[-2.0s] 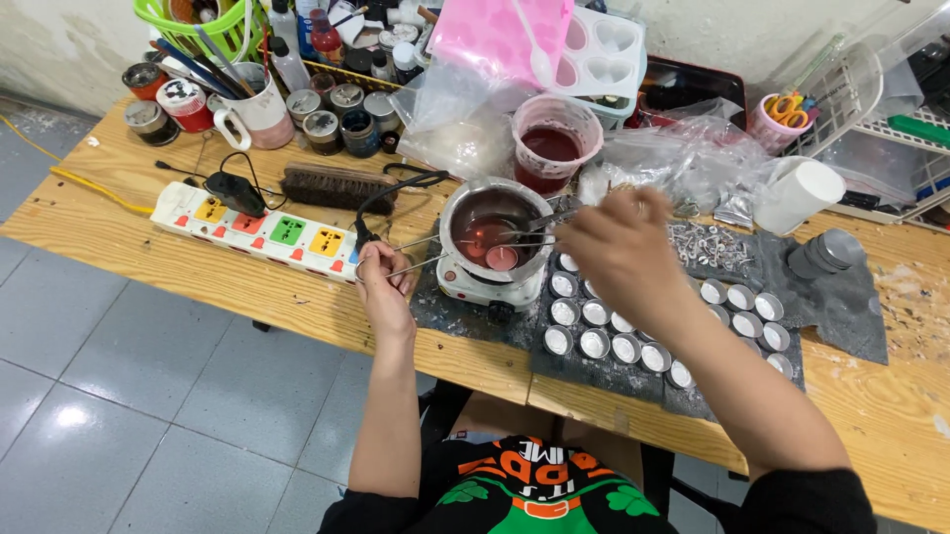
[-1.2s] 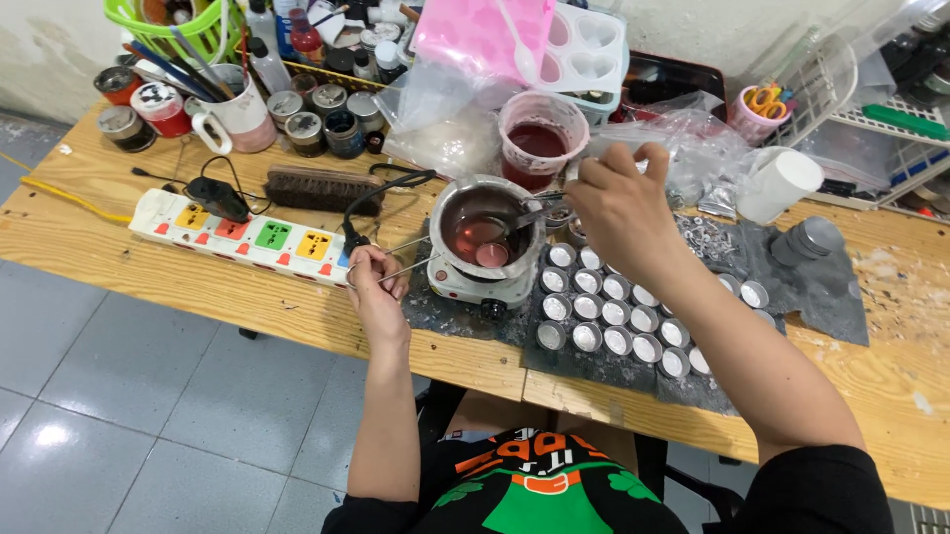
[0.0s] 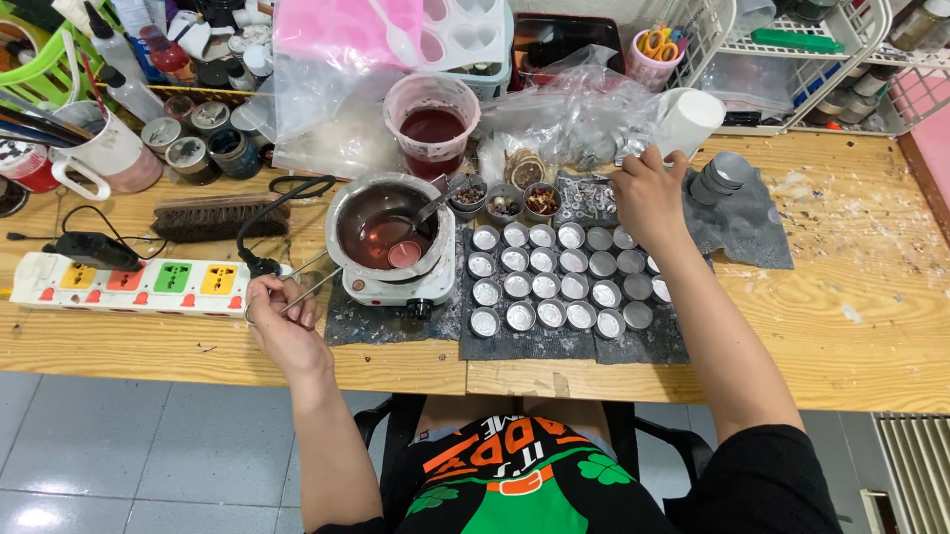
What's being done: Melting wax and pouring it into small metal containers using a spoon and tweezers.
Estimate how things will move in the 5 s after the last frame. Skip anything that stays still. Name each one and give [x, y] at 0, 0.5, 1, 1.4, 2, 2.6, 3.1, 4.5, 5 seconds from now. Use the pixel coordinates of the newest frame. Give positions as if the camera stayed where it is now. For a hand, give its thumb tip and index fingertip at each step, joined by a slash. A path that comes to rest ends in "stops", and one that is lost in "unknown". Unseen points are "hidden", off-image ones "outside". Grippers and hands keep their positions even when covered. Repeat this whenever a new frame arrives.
metal tweezers: [606, 177] [602, 165] [507, 158] [515, 260] hidden hidden hidden hidden hidden
metal spoon: [426, 212] [426, 212] [426, 212] [426, 212] [416, 216] [418, 225] [415, 222] [417, 234] [428, 227]
right hand: [615, 185]/[616, 183] [610, 177]/[613, 168] [516, 181]/[511, 183] [527, 270]/[527, 259] [428, 204]/[419, 200] [430, 237]/[420, 230] [436, 241]/[416, 232] [431, 241]/[424, 235] [436, 231]/[432, 228]

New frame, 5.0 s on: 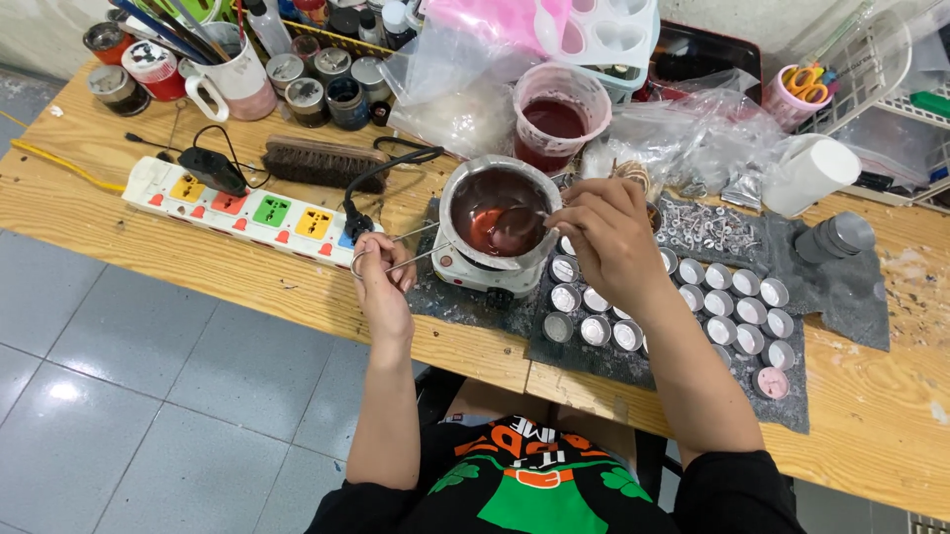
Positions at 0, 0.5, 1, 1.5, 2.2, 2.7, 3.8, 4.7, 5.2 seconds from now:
metal spoon: [540, 218] [522, 212] [545, 200] [533, 212] [540, 212] [549, 214] [545, 214] [538, 224] [538, 224]
left hand: [369, 241]/[387, 252] [370, 241]/[388, 251] [376, 241]/[392, 251] [401, 248]/[398, 230] [457, 268]/[426, 256] [452, 273]/[428, 253] [455, 275]/[431, 257] [455, 276]/[434, 251] [455, 273]/[430, 262]
right hand: [556, 225]/[554, 221] [543, 233]/[534, 221] [565, 217]/[559, 210] [554, 227]/[547, 220] [562, 231]/[556, 220] [570, 226]/[565, 217] [580, 200]/[567, 200] [642, 275]/[640, 261] [554, 249]/[558, 234]

